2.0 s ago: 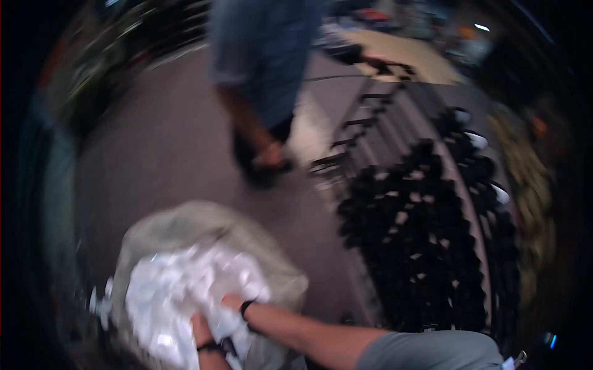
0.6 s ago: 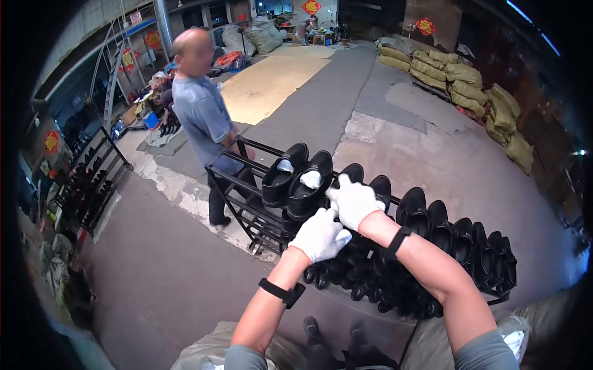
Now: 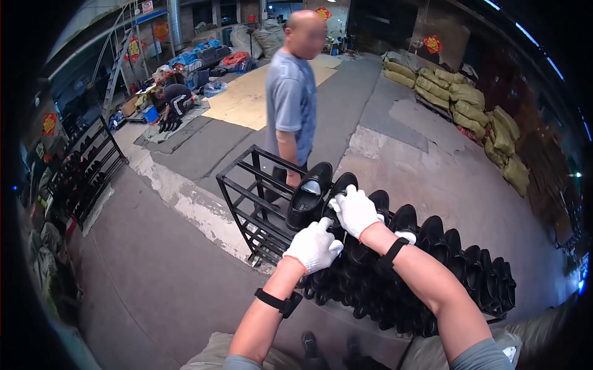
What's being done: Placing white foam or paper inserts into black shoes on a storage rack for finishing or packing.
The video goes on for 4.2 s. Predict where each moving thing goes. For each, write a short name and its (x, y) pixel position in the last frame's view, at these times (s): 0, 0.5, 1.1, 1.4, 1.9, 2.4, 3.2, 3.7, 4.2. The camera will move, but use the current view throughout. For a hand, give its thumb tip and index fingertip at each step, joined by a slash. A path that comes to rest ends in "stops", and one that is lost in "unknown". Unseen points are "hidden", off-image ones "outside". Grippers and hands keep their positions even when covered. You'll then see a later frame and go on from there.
white shoe insert: (372, 220) (386, 217) stops
white shoe insert: (335, 203) (394, 232) (451, 258) (440, 248) (450, 247) stops
white shoe insert: (406, 238) (406, 238) (406, 238) (406, 238) (411, 232) (441, 251) (474, 271) (490, 272) (490, 272)
white shoe insert: hidden hidden hidden hidden hidden hidden hidden (499, 303) (496, 289)
left hand: (340, 247)/(326, 246) (342, 242)/(334, 237) (432, 303)/(421, 298) (437, 298)/(426, 293) (409, 278)/(401, 272) (407, 279)/(401, 271) (473, 304)/(463, 301) (502, 293)/(498, 291) (496, 305)/(495, 299)
right hand: (340, 206)/(342, 202) (337, 207)/(340, 200) (453, 271)/(451, 253) (436, 248)/(437, 234) (402, 226)/(406, 226) (403, 230)/(409, 221) (471, 270)/(470, 260) (508, 313)/(510, 302) (503, 292)/(500, 276)

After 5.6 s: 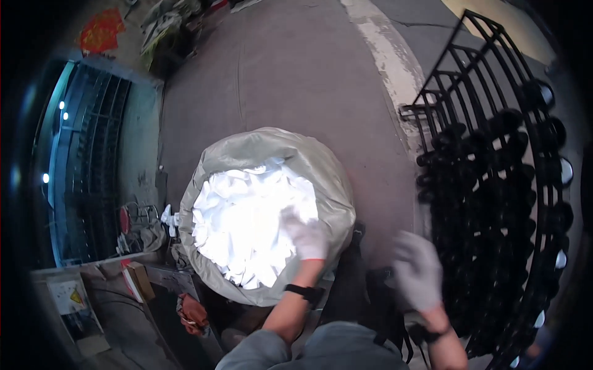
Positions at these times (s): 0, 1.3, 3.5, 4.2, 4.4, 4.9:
white shoe insert: hidden hidden hidden (476, 259) (476, 263) (487, 244)
left hand: (303, 223)/(299, 211) (462, 340)/(465, 338) (283, 242)/(274, 232) (477, 252)/(479, 248) (477, 252)/(482, 248) (486, 233)/(485, 228)
right hand: (402, 264)/(401, 241) (472, 361)/(477, 357) (266, 194)/(272, 174) (498, 254)/(501, 251) (507, 231)/(511, 224) (499, 242)/(503, 236)

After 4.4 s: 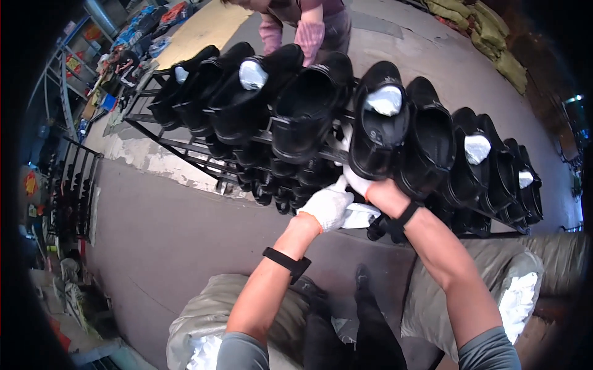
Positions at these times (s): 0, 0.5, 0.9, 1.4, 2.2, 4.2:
white shoe insert: (359, 216) (322, 215) (280, 147) hidden hidden hidden
left hand: (345, 212)/(346, 200) (306, 213)/(304, 208) (269, 154)/(266, 149) (268, 169)/(267, 166) (238, 149)/(247, 134) (214, 360)/(207, 358)
right hand: (339, 159)/(340, 144) (337, 187)/(341, 169) (303, 138)/(309, 125) (258, 146)/(260, 147) (452, 233)/(459, 222) (213, 357)/(212, 355)

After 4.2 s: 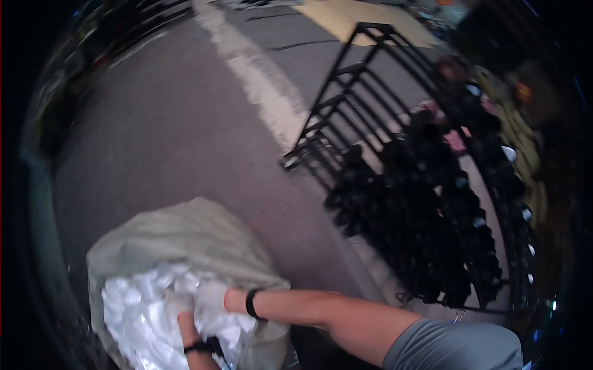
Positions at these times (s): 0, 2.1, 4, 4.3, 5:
left hand: (160, 312)/(149, 303) (371, 184)/(367, 180) (362, 187)/(361, 182) (362, 248)/(351, 231) (144, 341)/(138, 339)
right hand: (181, 314)/(178, 311) (386, 183)/(383, 183) (366, 157)/(369, 151) (358, 182)/(356, 172) (175, 320)/(161, 307)

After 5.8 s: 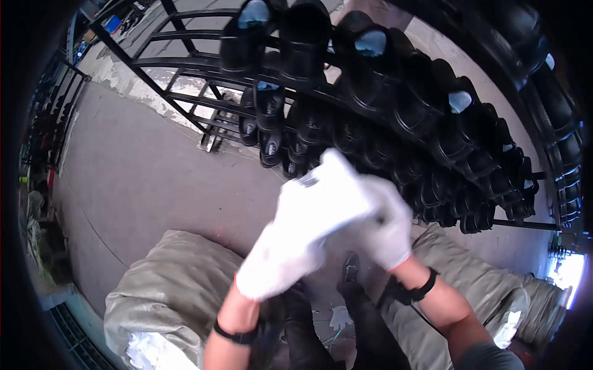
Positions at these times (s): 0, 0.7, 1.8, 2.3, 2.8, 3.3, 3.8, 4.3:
white shoe insert: (326, 199) (356, 173) hidden hidden hidden hidden hidden hidden
white shoe insert: hidden hidden hidden hidden hidden hidden (335, 325) (440, 197)
left hand: (307, 242)/(313, 214) (334, 172)/(345, 165) (276, 320)/(260, 309) outside (186, 350)/(187, 345) (194, 353)/(191, 349) (340, 329)/(338, 307) (425, 202)/(427, 186)
right hand: (357, 206)/(357, 182) (348, 109)/(347, 106) (328, 240)/(319, 224) (163, 338)/(156, 328) (205, 330)/(205, 324) (189, 324)/(188, 315) (321, 301)/(312, 265) (477, 191)/(478, 190)

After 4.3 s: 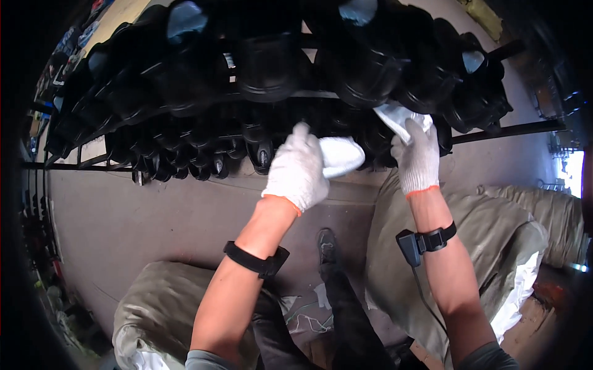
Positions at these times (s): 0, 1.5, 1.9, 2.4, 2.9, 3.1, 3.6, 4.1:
white shoe insert: (339, 156) (444, 147) (435, 183) hidden hidden hidden hidden hidden
left hand: (313, 174)/(309, 148) (419, 186)/(415, 153) (434, 166)/(429, 168) (420, 159)/(412, 156) (186, 362)/(171, 361) outside outside (306, 280)/(303, 261)
right hand: (409, 121)/(413, 117) (460, 157)/(459, 146) (445, 204)/(449, 167) (409, 118)/(404, 112) (236, 303)/(232, 297) outside/(155, 365) outside (387, 198)/(390, 181)

